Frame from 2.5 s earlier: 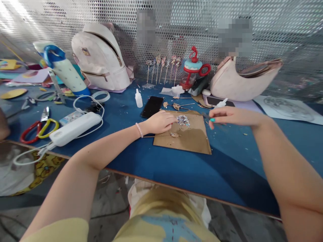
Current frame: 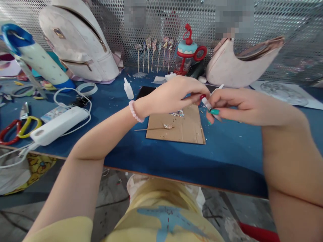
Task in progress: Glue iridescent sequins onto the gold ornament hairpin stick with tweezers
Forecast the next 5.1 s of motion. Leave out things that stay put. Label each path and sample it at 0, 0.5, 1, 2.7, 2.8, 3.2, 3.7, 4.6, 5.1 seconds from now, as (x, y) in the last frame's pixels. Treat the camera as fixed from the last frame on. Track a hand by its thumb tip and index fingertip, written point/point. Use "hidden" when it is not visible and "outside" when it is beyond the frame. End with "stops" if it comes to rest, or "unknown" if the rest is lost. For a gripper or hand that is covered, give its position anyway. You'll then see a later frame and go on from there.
metal tweezers: (210, 108) (178, 134) (181, 135) (201, 109) (201, 106) (201, 94) (202, 102) (199, 102) (200, 104)
left hand: (201, 95)/(205, 99) (195, 93)/(201, 97) (192, 90)/(196, 95) (175, 88)/(180, 92) (174, 88)/(179, 92) (170, 92)/(176, 91) (169, 95)/(173, 97) (169, 98)/(172, 100) (170, 98)/(171, 101)
right hand: (212, 116)/(209, 114) (182, 135)/(175, 136) (186, 136)/(185, 137) (205, 114)/(210, 115) unknown

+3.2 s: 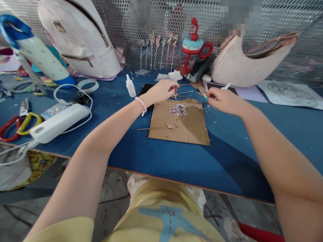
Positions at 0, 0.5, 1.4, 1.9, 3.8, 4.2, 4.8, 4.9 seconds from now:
metal tweezers: (206, 93) (206, 101) (203, 101) (204, 104) (213, 108) (206, 101) stops
left hand: (174, 90)/(179, 89) (172, 94)/(177, 96) (172, 97)/(176, 99) (173, 97)/(174, 100) (162, 98)/(166, 101) (162, 97)/(164, 101) (161, 97)/(161, 101) (160, 97)/(161, 101)
right hand: (208, 100)/(209, 101) (206, 103)/(207, 105) (205, 101)/(205, 102) (204, 102)/(205, 105) (208, 107)/(216, 110) (203, 99)/(207, 102) stops

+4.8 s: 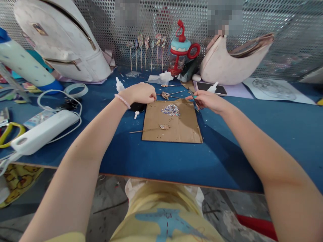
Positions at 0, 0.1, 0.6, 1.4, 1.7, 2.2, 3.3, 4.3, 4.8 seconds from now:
metal tweezers: (194, 100) (194, 100) (193, 100) (201, 95) (200, 94) (202, 91) (182, 112) (185, 115) (190, 109)
left hand: (152, 98)/(154, 102) (152, 99)/(154, 102) (153, 99)/(153, 103) (181, 99)/(185, 90) (180, 94)/(182, 95) (170, 82)/(176, 88) (150, 130)/(145, 129) (140, 130)/(141, 132) (139, 132)/(143, 133)
right hand: (194, 101)/(197, 100) (194, 101)/(196, 99) (190, 100)/(195, 99) (196, 87)/(196, 90) (195, 88)/(195, 90) (201, 81)/(200, 87) (176, 114)/(181, 114) (176, 121)/(179, 120) (177, 113)/(180, 114)

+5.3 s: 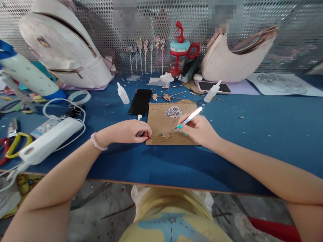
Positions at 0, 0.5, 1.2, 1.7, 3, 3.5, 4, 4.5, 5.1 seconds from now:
metal tweezers: (188, 119) (173, 148) (178, 155) (178, 152) (187, 113) (182, 132) (182, 133) (181, 135) (179, 135)
left hand: (145, 138)/(148, 139) (166, 160)/(161, 157) (159, 153)/(154, 155) (155, 144)/(152, 147) (145, 139)/(140, 142) (143, 138)/(138, 138) stops
right hand: (176, 125)/(178, 129) (163, 155)/(169, 157) (168, 155)/(175, 160) (170, 151)/(177, 157) (181, 116)/(181, 113) (177, 136)/(178, 134) (176, 137)/(178, 138) (175, 138)/(176, 139) (173, 138)/(173, 139)

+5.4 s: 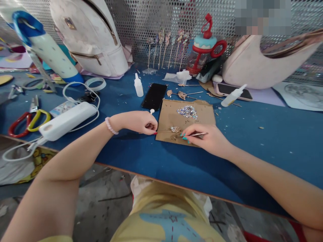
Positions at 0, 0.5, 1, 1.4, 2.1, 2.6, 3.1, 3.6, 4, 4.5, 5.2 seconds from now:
metal tweezers: (193, 135) (196, 133) (195, 134) (195, 135) (194, 134) (196, 132) (197, 132) (195, 133) (195, 134) (199, 131) (194, 135)
right hand: (186, 137)/(185, 138) (189, 136)/(188, 137) (188, 136)/(187, 137) (188, 137)/(187, 139) (187, 136)/(187, 136) (189, 135)/(188, 136) (191, 135)/(190, 135) (188, 136)/(188, 136) (188, 137)/(189, 138) (189, 132)/(190, 133) (187, 136)/(187, 137)

